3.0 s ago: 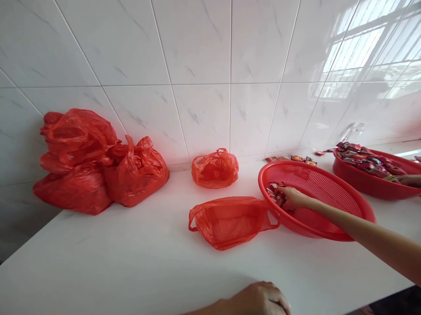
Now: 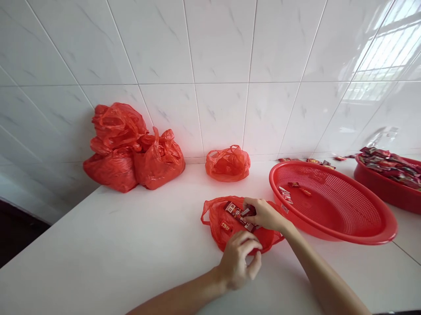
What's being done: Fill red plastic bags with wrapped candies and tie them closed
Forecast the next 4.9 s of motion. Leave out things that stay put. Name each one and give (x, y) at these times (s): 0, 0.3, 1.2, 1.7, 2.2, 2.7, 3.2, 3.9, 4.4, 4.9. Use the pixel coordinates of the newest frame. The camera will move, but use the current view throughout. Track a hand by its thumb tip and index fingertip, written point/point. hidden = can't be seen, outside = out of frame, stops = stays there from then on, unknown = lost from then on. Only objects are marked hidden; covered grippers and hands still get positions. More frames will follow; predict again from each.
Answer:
red plastic bag with handles: (238, 224) (245, 230) (242, 227) (242, 228) (241, 226) (241, 226) (237, 217) stops
handful of wrapped candies: (241, 216) (243, 216) (243, 215) (240, 217) (239, 217) (238, 218) (236, 213) (236, 212) stops
left hand: (256, 252)/(262, 251) (244, 219)/(244, 213) (228, 223)/(237, 209) (220, 213)/(225, 218) (218, 213)/(221, 217) (219, 215)/(222, 221) (218, 213)/(221, 219) (217, 213)/(221, 219) (222, 210)/(230, 205) (230, 199)/(230, 196)
right hand: (246, 219)/(248, 214) (247, 223)/(245, 215) (242, 219)/(243, 210) (240, 215)/(241, 208) (247, 210)/(242, 207) (249, 216)/(240, 207) (256, 205)/(248, 207) (250, 202)/(253, 207) (238, 209)/(235, 206) (239, 203)/(244, 205)

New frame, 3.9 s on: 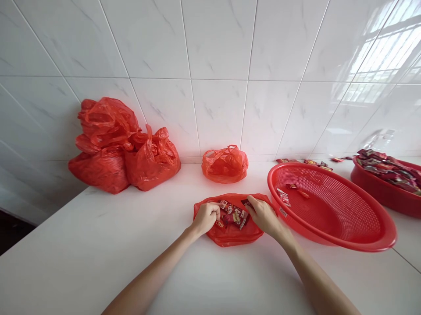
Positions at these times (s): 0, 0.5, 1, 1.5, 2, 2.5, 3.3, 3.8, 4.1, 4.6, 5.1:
red plastic bag with handles: (235, 222) (234, 225) (234, 225) (235, 224) (234, 223) (234, 220) (232, 214) (231, 208) (231, 208) (232, 212) (231, 213)
handful of wrapped candies: (233, 215) (232, 213) (232, 214) (234, 213) (232, 215) (234, 212) (230, 209) (230, 206) (231, 207) (231, 209) (229, 213)
left hand: (213, 216)/(217, 222) (219, 213)/(227, 208) (227, 202)/(227, 199) (228, 225)/(231, 215) (219, 215)/(227, 207) (222, 221)/(228, 204) (220, 215)/(217, 217) (214, 210)/(219, 199) (205, 194)/(207, 182) (201, 212)/(206, 188) (195, 193)/(197, 169)
right hand: (247, 204)/(251, 210) (235, 213)/(232, 209) (236, 207)/(241, 208) (242, 205)/(242, 206) (249, 213)/(238, 212) (249, 214)/(242, 211) (247, 223)/(240, 221) (247, 218)/(239, 210) (259, 202)/(252, 198) (267, 204)/(255, 190) (271, 197)/(266, 181)

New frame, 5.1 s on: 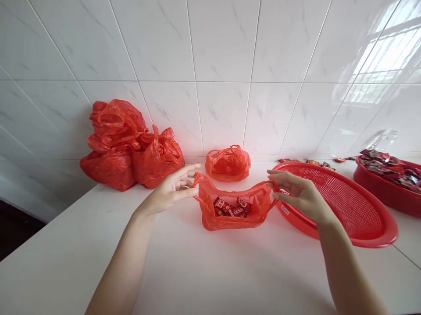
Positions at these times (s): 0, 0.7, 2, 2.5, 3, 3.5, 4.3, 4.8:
red plastic bag with handles: (235, 208) (241, 184) (241, 217) (239, 212) (247, 205) (244, 200) (240, 189) (238, 192)
handful of wrapped candies: (233, 208) hidden (240, 212) (240, 207) (240, 202) (240, 200) hidden hidden
left hand: (200, 189)/(202, 166) (202, 167)/(197, 143) (213, 225)/(204, 227) (224, 222)/(223, 225) (218, 197)/(224, 188) (210, 173)/(211, 165) (242, 148)/(239, 133) (228, 153)/(220, 137)
right hand: (273, 193)/(268, 178) (289, 159)/(289, 146) (264, 229)/(268, 235) (247, 219)/(247, 227) (280, 211)/(271, 182) (283, 177)/(278, 167) (243, 163)/(249, 133) (260, 157)/(260, 168)

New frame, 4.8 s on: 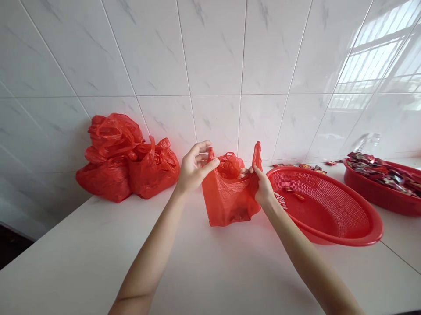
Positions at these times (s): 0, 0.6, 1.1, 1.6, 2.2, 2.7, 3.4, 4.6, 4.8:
red plastic bag with handles: (232, 198) (232, 196) (231, 198) (233, 208) (231, 210) (228, 209) (224, 210) (231, 209) (232, 216)
left hand: (220, 161)/(212, 146) (219, 174)/(218, 174) (223, 167)/(224, 170) (229, 177)/(231, 180) (228, 179)/(223, 192) (230, 178)/(231, 187) (228, 177)/(230, 187) (237, 192)/(238, 187) (240, 186)/(237, 193)
right hand: (251, 164)/(252, 174) (249, 163)/(253, 173) (241, 169)/(243, 177) (232, 186)/(240, 191) (236, 194)/(237, 195) (236, 191)/(233, 185) (232, 188)/(235, 191) (233, 181)/(235, 184) (231, 183)/(234, 176)

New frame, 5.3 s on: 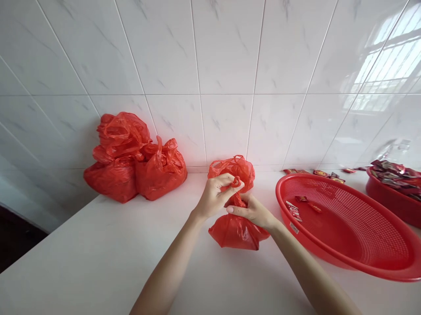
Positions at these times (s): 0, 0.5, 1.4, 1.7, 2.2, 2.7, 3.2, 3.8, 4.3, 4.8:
red plastic bag with handles: (237, 229) (236, 229) (226, 219) (229, 217) (229, 219) (238, 229) (249, 228) (160, 213) (115, 229) (63, 247)
left hand: (242, 183)/(239, 196) (240, 182)/(239, 192) (228, 192)/(221, 197) (228, 186)/(223, 191) (238, 182)/(241, 184) (251, 206)/(240, 164) (262, 205)/(254, 207) (166, 187)/(161, 205) unknown
right hand: (226, 210)/(233, 209) (223, 210)/(224, 201) (236, 211)/(236, 217) (235, 202)/(235, 210) (231, 199)/(232, 196) (236, 195)/(240, 198) (248, 188)/(254, 195) (265, 188)/(261, 178) (269, 210)/(260, 200) (277, 217)/(266, 202)

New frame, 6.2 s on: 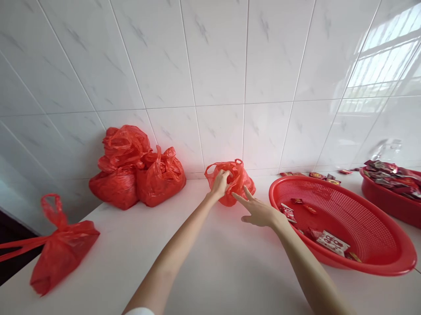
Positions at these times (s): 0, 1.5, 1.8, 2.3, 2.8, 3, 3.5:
crumpled red plastic bag: (232, 181) (234, 190) (231, 193) (222, 202) (226, 205) (228, 204) (227, 215)
left hand: (234, 183)/(234, 180) (214, 195)/(218, 175) (212, 197)/(222, 180) (218, 204)/(230, 186) (226, 205)/(235, 198) (226, 206)/(237, 206) (209, 226)/(221, 206)
right hand: (244, 220)/(233, 193) (273, 191)/(277, 194) (264, 190)/(277, 194) (242, 199)/(238, 204) (245, 198)/(245, 189) (250, 193)/(245, 189) (258, 216)/(249, 206)

